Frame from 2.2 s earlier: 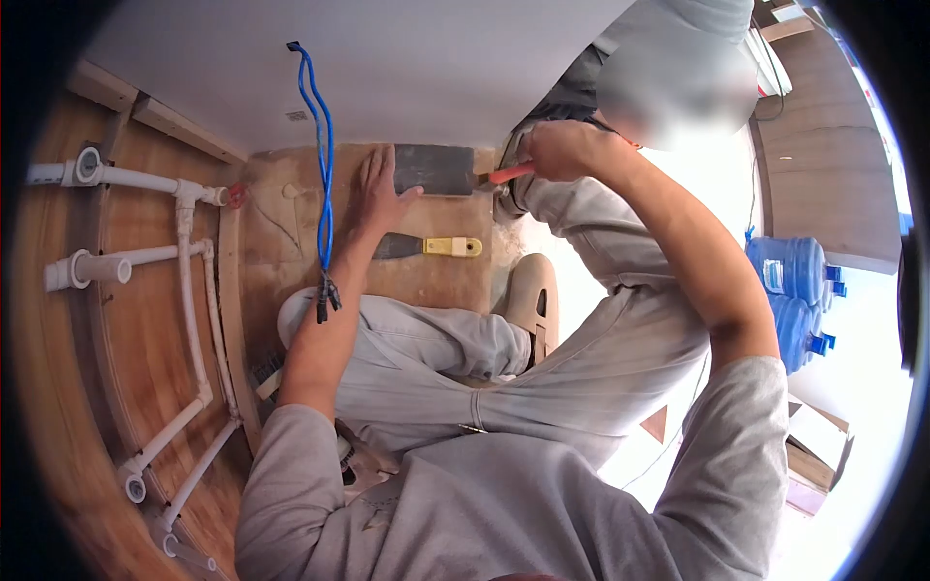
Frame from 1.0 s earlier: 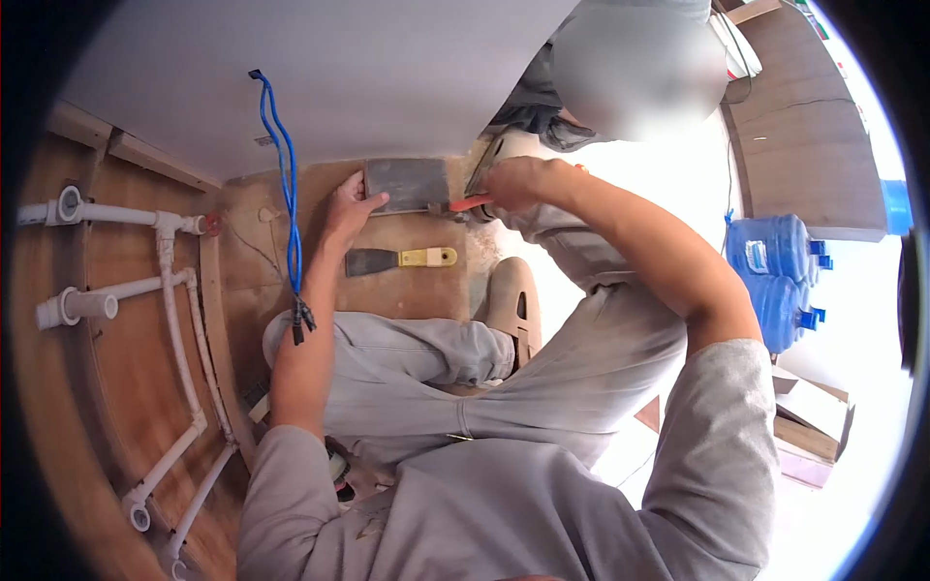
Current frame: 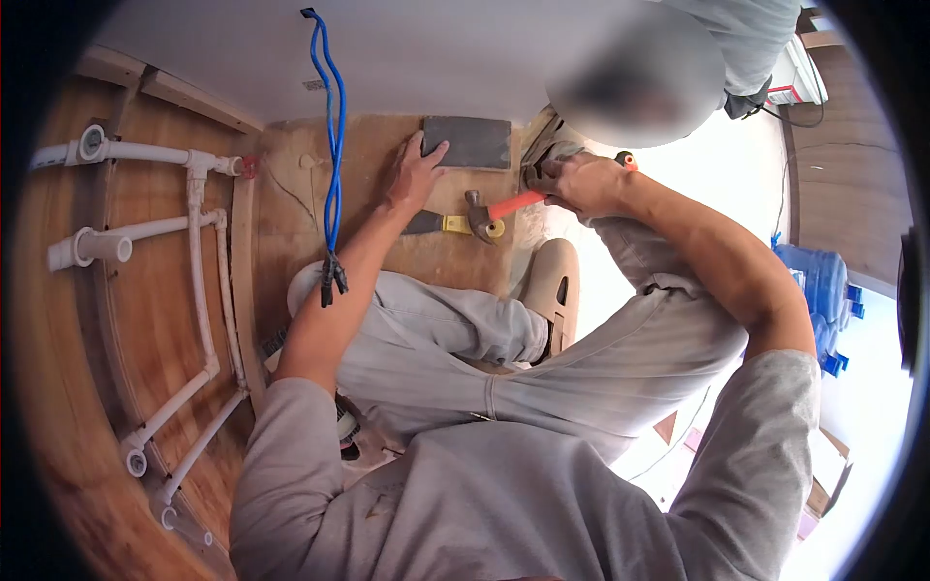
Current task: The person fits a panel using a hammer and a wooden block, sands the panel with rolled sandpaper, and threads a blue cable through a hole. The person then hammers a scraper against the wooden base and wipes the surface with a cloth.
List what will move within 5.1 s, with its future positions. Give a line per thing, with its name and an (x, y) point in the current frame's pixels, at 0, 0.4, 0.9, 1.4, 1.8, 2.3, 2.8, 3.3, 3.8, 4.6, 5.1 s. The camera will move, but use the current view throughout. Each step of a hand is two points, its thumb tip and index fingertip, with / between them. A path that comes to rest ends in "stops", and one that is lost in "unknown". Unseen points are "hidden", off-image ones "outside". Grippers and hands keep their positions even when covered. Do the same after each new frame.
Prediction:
orange-handled claw hammer: (520, 200) (534, 193) (542, 185) (528, 192) (512, 205) (543, 202) (481, 183) (463, 189) (442, 190) (440, 186) (450, 194)
dark-faced wooden block: (466, 144) (485, 141) (487, 143) (483, 143) (484, 142) (485, 141) (448, 138) (417, 138) (391, 134) (360, 135) (366, 129)
yellow-handled scraper: (449, 224) (449, 224) (449, 224) (313, 192) (288, 199) stops
left hand: (440, 170)/(444, 144) (449, 166)/(460, 145) (454, 165)/(458, 145) (378, 203)/(387, 186) (422, 167)/(445, 140) (443, 172)/(449, 144) (406, 162)/(408, 140) (374, 162)/(374, 141) (367, 159)/(360, 135) (352, 157)/(341, 168) (377, 131)/(357, 127)
right hand: (555, 206)/(540, 182) (571, 205)/(549, 182) (579, 188)/(574, 178) (570, 192)/(563, 181) (550, 216)/(536, 200) (577, 208)/(576, 194) (520, 187)/(505, 175) (502, 188)/(489, 172) (474, 190)/(468, 175) (467, 187)/(461, 173) (480, 197)/(477, 186)

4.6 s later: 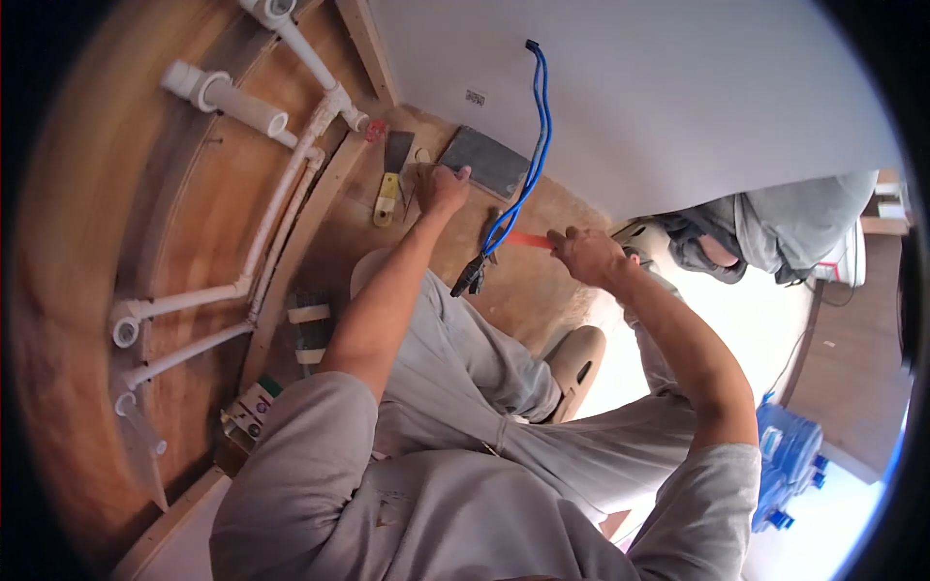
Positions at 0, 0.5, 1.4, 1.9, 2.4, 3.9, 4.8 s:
orange-handled claw hammer: (535, 241) (541, 251) (538, 252) (543, 255) (536, 251) (545, 252) (553, 259)
dark-faced wooden block: (485, 161) (497, 161) (588, 126) (479, 110) (596, 126) (477, 32) (546, 141)
left hand: (467, 175)/(449, 179) (504, 166)/(486, 153) (605, 139)/(581, 132) (475, 97)/(467, 99) (608, 124)/(591, 114) outside (551, 124)/(536, 129)
right hand: (557, 253)/(556, 239) (565, 266)/(565, 256) stops

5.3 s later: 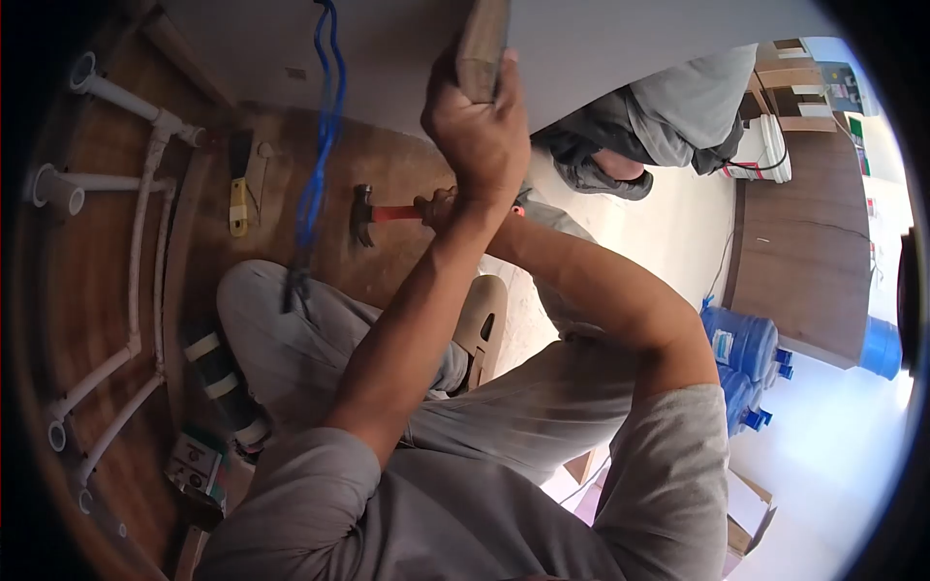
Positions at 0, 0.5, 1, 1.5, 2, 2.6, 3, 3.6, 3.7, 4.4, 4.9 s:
orange-handled claw hammer: (404, 212) (394, 215) (405, 214) (414, 215) (388, 249) stops
dark-faced wooden block: (484, 44) (421, 79) (499, 4) (381, 167) (317, 170) (311, 180) stops
taped sandpaper roll: (224, 389) (224, 389) (224, 389) (224, 389) (224, 389) (220, 388) (212, 404) (407, 126) (410, 127) (443, 64) (521, 48)
left hand: (519, 68)/(496, 44) (459, 91)/(427, 70) (534, 52)/(496, 14) (401, 187)/(380, 167) (309, 153)/(310, 157) (216, 359)/(179, 352) (206, 402)/(200, 381) (418, 119)/(412, 116) (422, 117)/(412, 110) (499, 84)/(471, 70) (546, 80)/(483, 32)
right hand: (422, 221)/(427, 212) (425, 227)/(417, 211) (435, 219)/(431, 209) (440, 226)/(430, 207) (415, 252)/(397, 233) (409, 233)/(409, 220) (408, 250)/(411, 227) (466, 229)/(442, 201) (526, 171)/(506, 144) (502, 150)/(468, 116) (541, 144)/(517, 110)

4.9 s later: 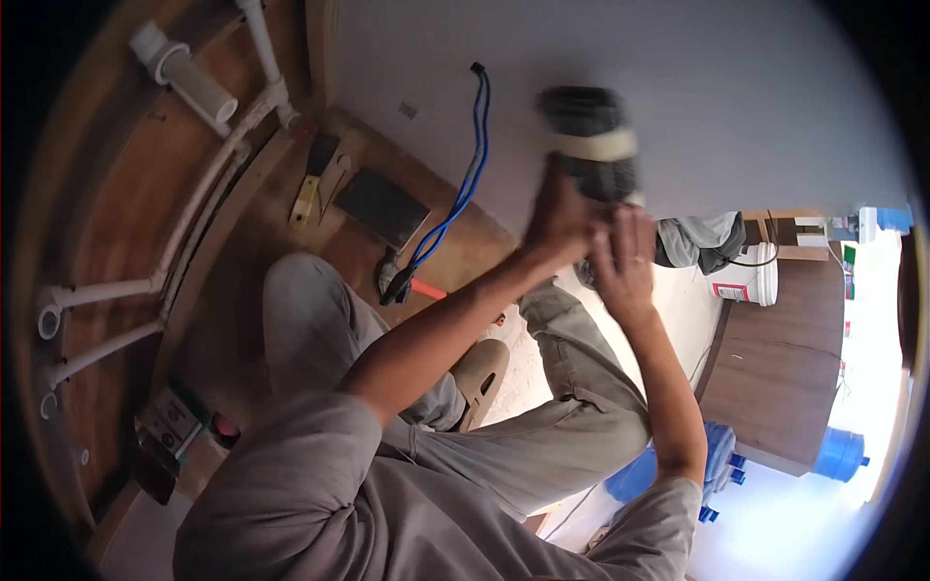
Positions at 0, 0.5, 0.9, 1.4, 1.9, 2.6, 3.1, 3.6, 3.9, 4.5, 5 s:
taped sandpaper roll: (596, 167) (533, 129) (748, 102) (609, 17) (801, 112) (643, 197) (443, 257) stops
yellow cloth: (267, 541) (267, 541) (267, 541) (267, 541) (267, 541) (267, 541) (267, 541) (267, 541) (271, 541) (276, 540) (196, 483)
left hand: (615, 206)/(584, 154) (576, 162)/(552, 147) (754, 172)/(712, 94) (668, 78)/(595, 24) (780, 160)/(749, 78) (604, 258)/(574, 192) (413, 241)/(397, 226) (272, 489)/(257, 487) (271, 533)/(264, 536) (278, 530)/(276, 537) (230, 463)/(240, 461)
right hand: (593, 248)/(589, 221) (560, 207)/(544, 180) (694, 187)/(762, 187) (622, 127)/(681, 86) (706, 169)/(810, 183) (588, 285)/(636, 246) (616, 278)/(609, 259) (621, 237)/(610, 217) (618, 228)/(607, 211) (588, 264)/(574, 247) (265, 464)/(220, 419)

